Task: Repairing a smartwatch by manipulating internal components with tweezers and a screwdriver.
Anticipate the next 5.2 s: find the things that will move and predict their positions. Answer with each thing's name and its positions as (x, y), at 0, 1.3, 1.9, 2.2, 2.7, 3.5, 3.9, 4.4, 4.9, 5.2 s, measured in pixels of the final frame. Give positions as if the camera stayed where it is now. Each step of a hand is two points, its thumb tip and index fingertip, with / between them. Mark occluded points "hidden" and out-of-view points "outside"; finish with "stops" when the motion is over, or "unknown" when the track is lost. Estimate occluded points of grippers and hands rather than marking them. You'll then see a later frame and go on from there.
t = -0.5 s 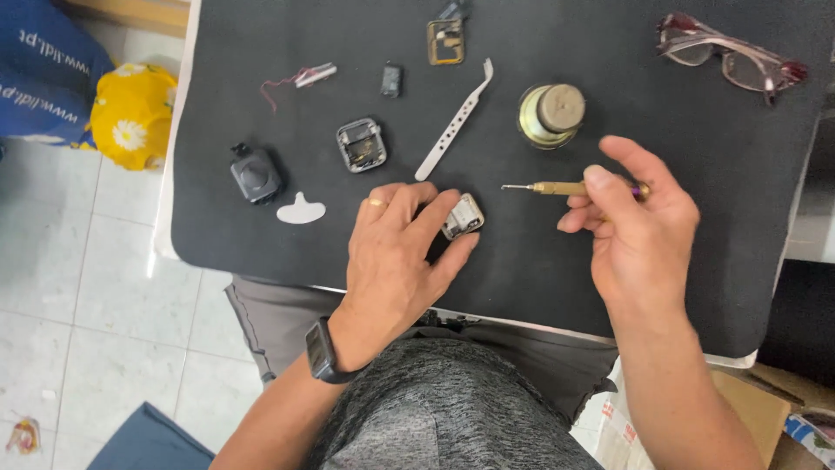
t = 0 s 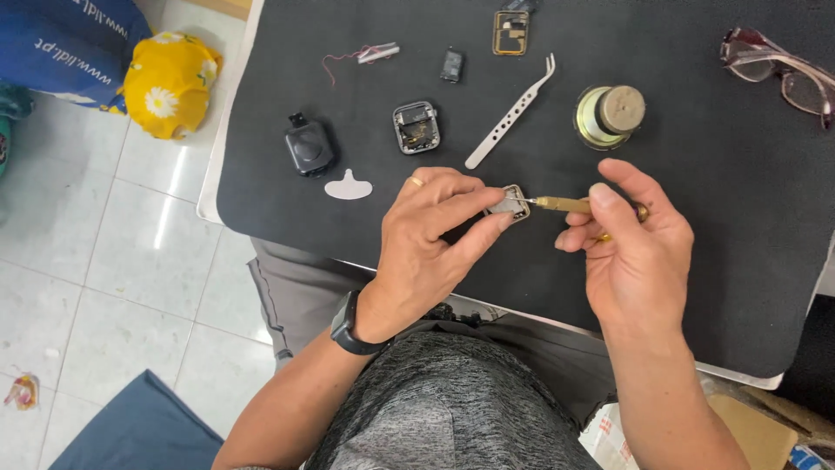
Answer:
left hand: (507, 213)/(504, 196) (495, 204)/(489, 201) (490, 204)/(489, 199) (473, 198)/(477, 213) (496, 204)/(492, 196) (491, 205)/(495, 202) (488, 205)/(493, 203) (490, 209)/(495, 206) stops
right hand: (593, 190)/(597, 166) (583, 204)/(598, 172) (582, 203)/(595, 172) (582, 202)/(595, 171) (585, 201)/(595, 171) (584, 200)/(595, 170) (587, 202)/(600, 172) (596, 206)/(616, 177) (600, 201)/(623, 169) (601, 194)/(624, 160)

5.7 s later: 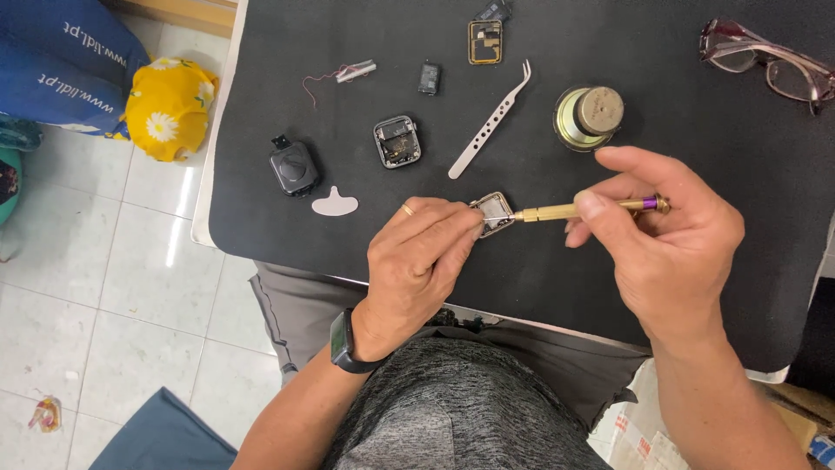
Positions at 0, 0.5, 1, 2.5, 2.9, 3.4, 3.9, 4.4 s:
gold precision screwdriver: (577, 210) (576, 207) (578, 206) (517, 197) (474, 198) (471, 198) (478, 204) (481, 213)
left hand: (477, 224)/(479, 217) (481, 225)/(481, 216) (479, 225)/(480, 219) (389, 181)/(409, 204) (373, 175)/(398, 189) (374, 175)/(401, 201) (387, 181)/(408, 192) (380, 175)/(405, 194)
right hand: (582, 193)/(597, 158) (580, 188)/(593, 152) (585, 188)/(598, 152) (533, 186)/(553, 155) (487, 183)/(510, 161) (479, 187)/(502, 164) (478, 197)/(503, 169) (484, 202)/(507, 185)

